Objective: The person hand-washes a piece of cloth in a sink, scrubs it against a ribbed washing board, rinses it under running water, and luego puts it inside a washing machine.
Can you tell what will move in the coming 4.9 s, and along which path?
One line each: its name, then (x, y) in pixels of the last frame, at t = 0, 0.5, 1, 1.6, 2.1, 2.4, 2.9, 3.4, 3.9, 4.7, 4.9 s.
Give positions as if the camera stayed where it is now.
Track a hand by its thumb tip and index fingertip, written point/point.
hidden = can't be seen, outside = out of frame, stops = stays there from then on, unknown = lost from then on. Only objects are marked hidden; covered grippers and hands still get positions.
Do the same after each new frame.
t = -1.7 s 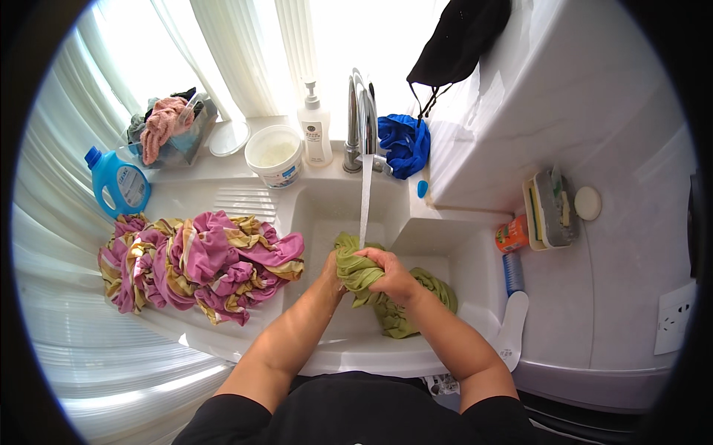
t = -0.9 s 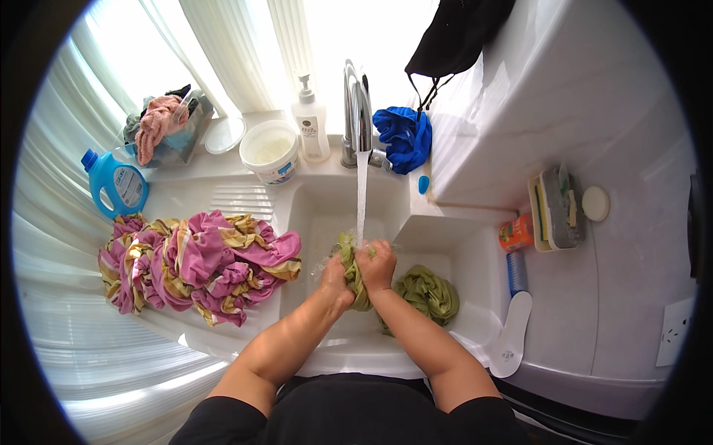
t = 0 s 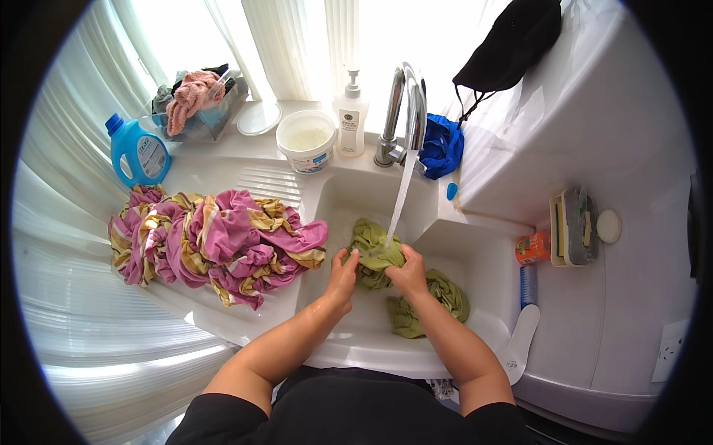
olive green cloth: (374, 254) (380, 259) (368, 260) (391, 264) (369, 257) (375, 259) (377, 257) (394, 235) (399, 249) (380, 253) (384, 242)
left hand: (358, 247)/(364, 249) (368, 249)/(385, 242) (358, 245)/(374, 246) (392, 263)/(396, 254) (336, 229)/(381, 227) (355, 236)/(372, 236) (366, 230)/(369, 242) (416, 263)/(396, 213) (380, 222)/(401, 226) (355, 251)/(365, 224) (349, 237)/(350, 243)
right hand: (385, 270)/(385, 254) (382, 268)/(388, 245) (368, 259)/(376, 262) (422, 240)/(403, 246) (349, 281)/(385, 231) (362, 254)/(378, 243) (388, 224)/(381, 228) (396, 255)/(394, 226) (423, 254)/(413, 229) (407, 231)/(398, 232) (397, 234)/(406, 230)

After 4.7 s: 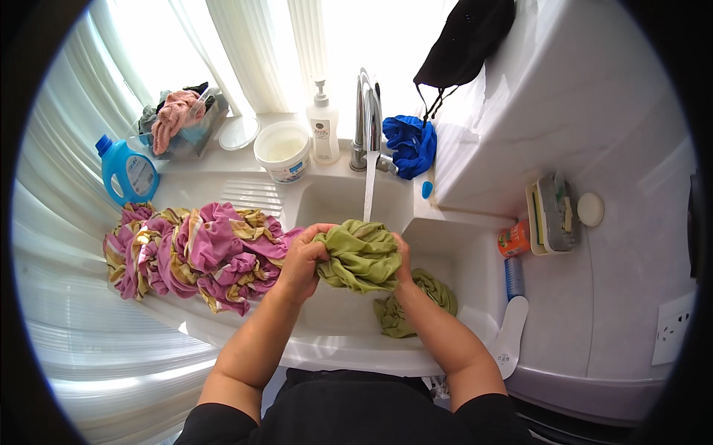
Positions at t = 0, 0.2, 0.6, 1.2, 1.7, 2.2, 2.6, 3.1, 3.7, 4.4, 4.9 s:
olive green cloth: (359, 255) (364, 244) (355, 246) (353, 262) (357, 242) (355, 265) (357, 250) (367, 269) (367, 270) (362, 256) (357, 270)
left hand: (331, 253)/(341, 228) (328, 241)/(331, 248) (331, 228)/(354, 225) (352, 244)/(362, 243) (354, 237)/(354, 220) (317, 231)/(357, 241) (350, 227)/(360, 224) (368, 245)/(365, 243) (354, 234)/(358, 243) (334, 241)/(321, 233) (356, 316)/(358, 275)
right hand: (386, 232)/(377, 234) (375, 236)/(385, 232) (360, 258)/(378, 226) (367, 240)/(366, 243) (382, 226)/(366, 227) (367, 259)/(367, 237) (365, 248)/(375, 221) (375, 244)/(368, 244) (389, 244)/(378, 244) (423, 253)/(417, 258) (367, 309)/(365, 279)

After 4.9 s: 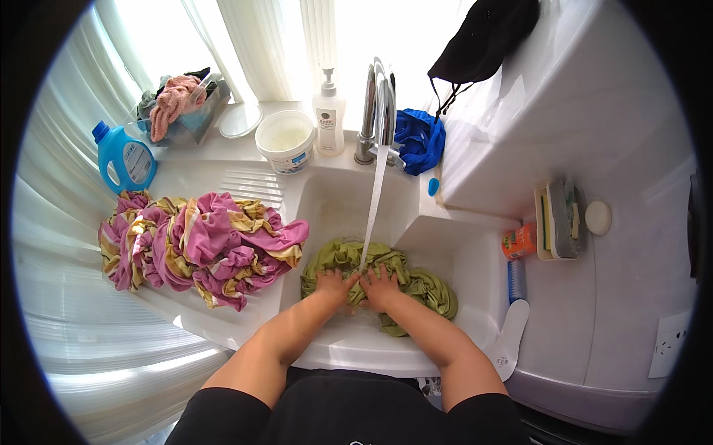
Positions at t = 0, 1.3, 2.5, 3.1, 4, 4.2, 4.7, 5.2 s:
olive green cloth: (356, 264) (346, 279) (360, 275) (357, 263) (343, 280) (350, 276) (359, 289) (356, 271)
left hand: (354, 310)/(358, 268) (355, 274)/(354, 242) (346, 245)/(360, 256) (359, 279)/(335, 242) (325, 250)/(341, 256) (336, 242)/(364, 255) (362, 263)/(354, 264) (351, 263)/(323, 240)
right hand: (366, 304)/(365, 273) (363, 284)/(368, 254) (355, 268)/(359, 265) (384, 271)/(390, 249) (354, 285)/(359, 271) (342, 286)/(353, 268) (362, 264)/(363, 261) (382, 178)/(394, 159)

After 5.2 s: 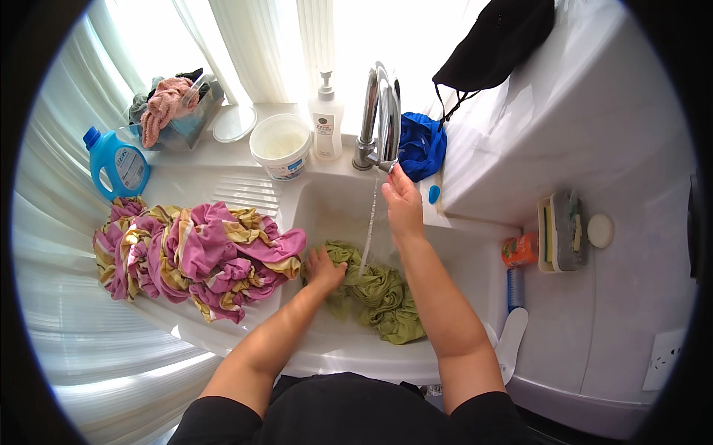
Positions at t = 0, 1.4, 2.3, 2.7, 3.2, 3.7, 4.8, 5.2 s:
olive green cloth: (354, 278) (356, 276) (348, 235) (351, 279) (361, 270) (353, 253) (348, 257) (361, 236)
left hand: (349, 270)/(321, 246) (349, 255)/(361, 259) (348, 251)/(341, 227) (335, 249)/(350, 250) (353, 247)/(358, 251) (340, 233)/(334, 231) (359, 288)/(324, 232) (335, 236)/(326, 221)
right hand: (383, 186)/(395, 166) (354, 268)/(360, 260) (357, 256)/(357, 232) (358, 286)/(344, 266) (361, 261)/(366, 259) (351, 234)/(356, 216) (351, 256)/(342, 240) (408, 243)/(385, 219)

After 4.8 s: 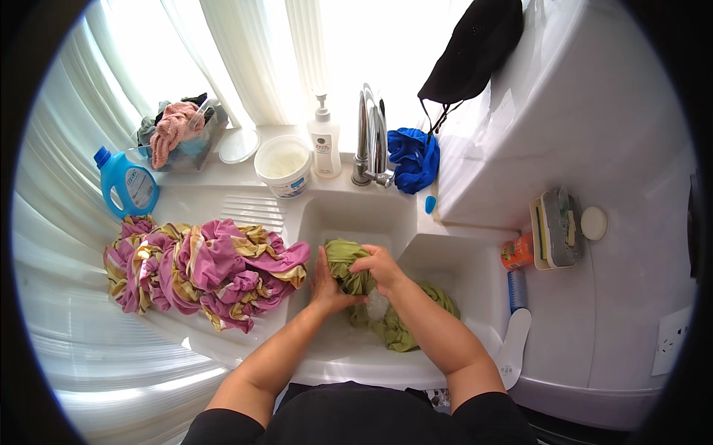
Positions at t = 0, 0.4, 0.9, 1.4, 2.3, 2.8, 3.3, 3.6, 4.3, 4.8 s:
olive green cloth: (350, 269) (360, 247) (362, 258) (361, 265) (366, 267) (373, 272) (372, 261) (355, 267) (369, 262) (362, 298)
left hand: (363, 299)/(326, 247) (337, 248)/(327, 235) (351, 253)/(339, 235) (329, 234)/(363, 244) (358, 271)/(352, 256) (387, 274)/(370, 256) (366, 261)/(360, 243) (340, 242)/(359, 245) (365, 241)/(356, 255) (358, 278)/(348, 286)
right hand: (353, 267)/(344, 253) (403, 250)/(381, 229) (395, 242)/(371, 235) (383, 240)/(378, 237) (386, 242)/(376, 240) (384, 244)/(369, 245) (385, 243)/(387, 241) (345, 278)/(356, 266) (379, 240)/(380, 220) (375, 273)/(369, 276)

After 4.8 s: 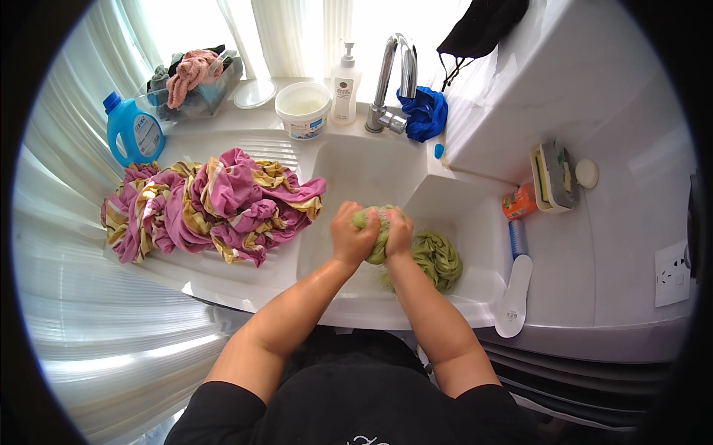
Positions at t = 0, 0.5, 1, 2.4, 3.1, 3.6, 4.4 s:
olive green cloth: (377, 234) (373, 243) (313, 295) (234, 350) (236, 319) hidden hidden
left hand: (374, 211)/(364, 219) (376, 222)/(364, 222) (245, 290)/(268, 286) (231, 356)/(223, 342) (210, 308)/(227, 309) (188, 328)/(182, 321) (263, 339)/(266, 333)
right hand: (389, 210)/(382, 213) (387, 223)/(380, 225) (334, 281)/(303, 275) (245, 344)/(242, 339) (252, 313)/(252, 310) (243, 322)/(245, 317) (292, 320)/(290, 307)

